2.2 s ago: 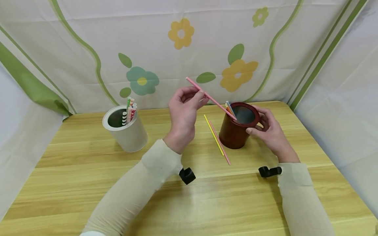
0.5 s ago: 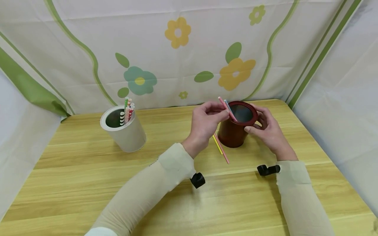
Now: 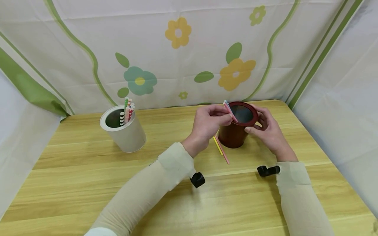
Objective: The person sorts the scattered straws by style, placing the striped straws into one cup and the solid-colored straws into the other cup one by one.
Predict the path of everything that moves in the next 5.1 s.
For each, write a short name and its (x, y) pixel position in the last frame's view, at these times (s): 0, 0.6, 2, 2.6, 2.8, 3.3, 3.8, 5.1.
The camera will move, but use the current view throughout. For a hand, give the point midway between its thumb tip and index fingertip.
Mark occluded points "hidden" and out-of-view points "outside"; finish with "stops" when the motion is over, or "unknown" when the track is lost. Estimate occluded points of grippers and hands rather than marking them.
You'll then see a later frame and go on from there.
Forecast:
yellow straw: (216, 140) (216, 140) (216, 140) (213, 132) (211, 134) (204, 138) (201, 139) (197, 134)
left hand: (233, 114) (232, 115) (212, 135) (211, 134) (210, 137) (202, 139) (199, 140) (198, 133)

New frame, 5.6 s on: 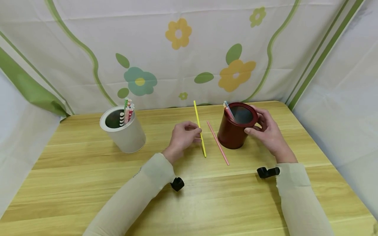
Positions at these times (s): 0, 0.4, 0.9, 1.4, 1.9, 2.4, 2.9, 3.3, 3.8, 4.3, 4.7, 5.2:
yellow straw: (200, 129) (201, 126) (199, 118) (203, 107) (211, 94) (215, 94) (221, 97) (219, 99) (220, 104) (222, 105) (222, 105) (229, 113)
left hand: (201, 130) (202, 126) (200, 120) (205, 110) (215, 99) (219, 97) (224, 101) (221, 101) (224, 107) (226, 110) stops

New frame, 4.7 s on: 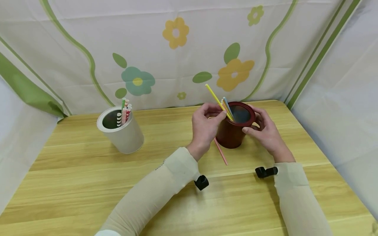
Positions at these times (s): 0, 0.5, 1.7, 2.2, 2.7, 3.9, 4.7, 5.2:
yellow straw: (221, 105) (228, 112) stops
pink straw: (217, 143) (217, 143) (217, 143) (217, 143) (216, 143) (209, 154) (208, 149) (207, 145)
left hand: (226, 110) (226, 109) (214, 133) (213, 137) (213, 140) (209, 149) (206, 142) (203, 138)

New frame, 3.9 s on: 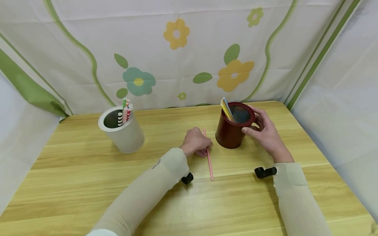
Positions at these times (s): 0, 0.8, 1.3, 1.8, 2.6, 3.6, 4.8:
pink straw: (209, 154) (208, 149) (207, 145) (199, 122) (206, 96) (223, 106) (228, 111)
left hand: (209, 149) (206, 142) (203, 138) (196, 117) (205, 93) (226, 108) (197, 105)

